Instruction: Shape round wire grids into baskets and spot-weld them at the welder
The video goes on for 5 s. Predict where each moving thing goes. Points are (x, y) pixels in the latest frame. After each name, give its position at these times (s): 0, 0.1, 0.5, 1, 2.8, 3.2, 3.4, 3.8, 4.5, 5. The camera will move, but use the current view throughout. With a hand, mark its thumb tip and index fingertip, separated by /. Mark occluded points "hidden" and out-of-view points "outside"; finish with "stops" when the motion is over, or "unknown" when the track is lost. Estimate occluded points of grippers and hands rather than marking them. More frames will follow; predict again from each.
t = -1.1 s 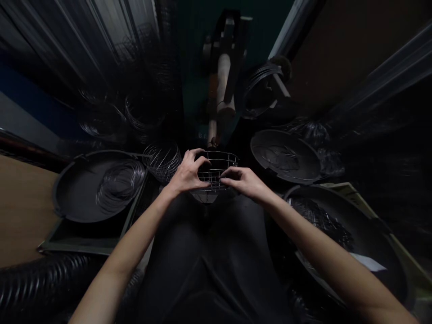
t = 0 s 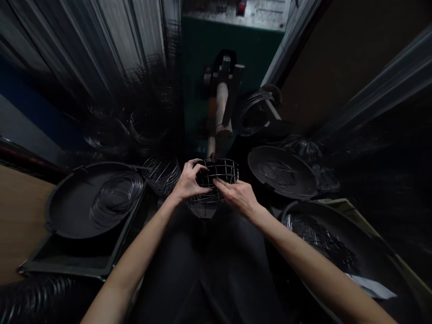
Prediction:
round wire basket: (215, 181) (214, 180) (212, 175) (214, 173) hidden (219, 204) (215, 204) (216, 193) (215, 193) (216, 179)
left hand: (209, 189)/(207, 171) (210, 188)/(208, 170) (209, 182)/(208, 162) (210, 174)/(205, 155) unknown
right hand: (225, 187)/(213, 180) (224, 186)/(213, 179) (223, 180)/(212, 174) (225, 172)/(223, 171) (300, 248)/(303, 246) (319, 248)/(321, 243) (305, 238)/(308, 239) (276, 222)/(271, 219) (219, 206)/(212, 193) (221, 187)/(213, 180)

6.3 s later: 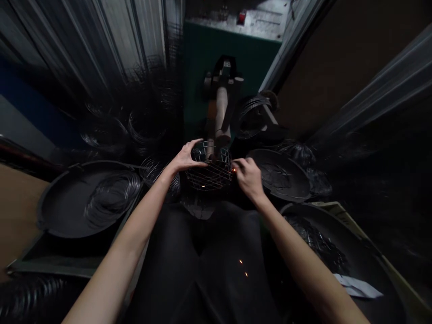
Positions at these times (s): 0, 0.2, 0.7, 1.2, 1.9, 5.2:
round wire basket: (210, 166) (209, 168) (202, 180) (204, 183) (208, 180) hidden
left hand: (203, 167)/(199, 142) (193, 179)/(185, 150) (192, 190)/(184, 159) (193, 193)/(184, 164) (190, 190)/(180, 164) (186, 226)/(185, 219)
right hand: (237, 165)/(233, 166) (255, 205)/(247, 208) (234, 214)/(233, 201) (294, 236)/(294, 230) (227, 163)/(223, 163) (285, 122)/(281, 120)

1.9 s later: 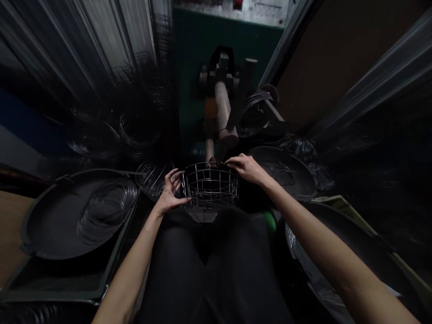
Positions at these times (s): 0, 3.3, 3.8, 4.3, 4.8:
round wire basket: hidden (218, 251) (217, 258) (216, 268) (215, 283)
left hand: (190, 198)/(177, 170) (189, 241)/(186, 231) unknown
right hand: (229, 166)/(224, 165) (292, 118)/(287, 115) (273, 98)/(269, 95) (275, 101)/(268, 102) (254, 204)/(246, 199)

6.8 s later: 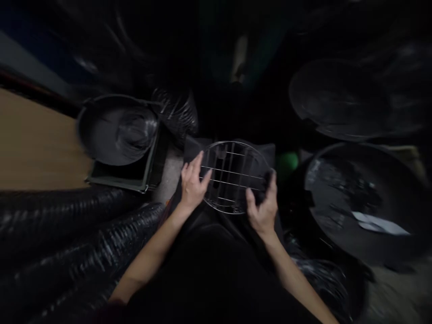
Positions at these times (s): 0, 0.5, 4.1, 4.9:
round wire basket: (233, 177) (234, 168) (232, 170) (229, 173)
metal ring with two flat crossbars: (233, 177) (234, 168) hidden hidden
left hand: (212, 170)/(204, 152) (199, 154)/(197, 144) unknown
right hand: (253, 188)/(271, 169) (270, 176)/(271, 163) (234, 206)/(221, 202) (263, 183)/(263, 172)

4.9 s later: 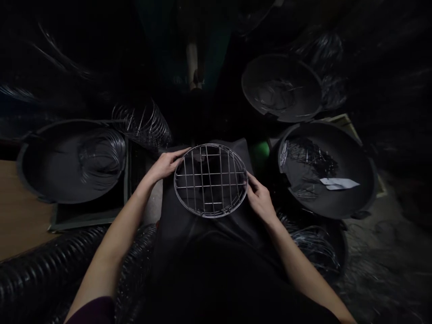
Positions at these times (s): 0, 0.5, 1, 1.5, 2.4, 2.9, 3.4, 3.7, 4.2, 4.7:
round wire basket: (211, 181) (216, 177) (213, 182) (210, 181) (215, 176) (202, 177) (211, 165) (216, 157) (215, 156) (210, 161)
left hand: (187, 159)/(190, 149) (187, 160)/(189, 154) (181, 158)/(186, 150) (188, 161)/(190, 150) (187, 160)/(191, 151) (195, 153)/(198, 138) unknown
right hand: (244, 182)/(241, 170) (236, 206)/(241, 190) (230, 208)/(241, 187) (245, 184)/(242, 171) (215, 212)/(241, 190) (301, 165)/(302, 163) (288, 161)/(291, 160) (298, 150)/(299, 147) (298, 160)/(298, 157) (305, 156)/(302, 160)

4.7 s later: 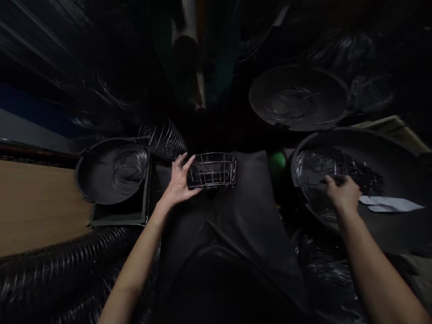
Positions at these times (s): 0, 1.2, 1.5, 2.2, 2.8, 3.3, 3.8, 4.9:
round wire basket: (212, 171) (199, 146) (197, 131) (200, 122) (195, 120) (193, 109) (188, 129) (200, 124)
left hand: (204, 187)/(195, 155) (192, 165)/(188, 137) (192, 152)/(186, 123) (192, 136)/(186, 107) (192, 126)/(185, 99) (187, 116)/(177, 85) (177, 141)/(153, 111) (195, 135)/(190, 110)
right hand: (327, 168)/(325, 173) (204, 160)/(196, 153) (204, 144)/(196, 137) (202, 128)/(195, 123) (206, 109)/(213, 112) (218, 88)/(219, 98) (246, 176)/(241, 172) (205, 131)/(197, 124)

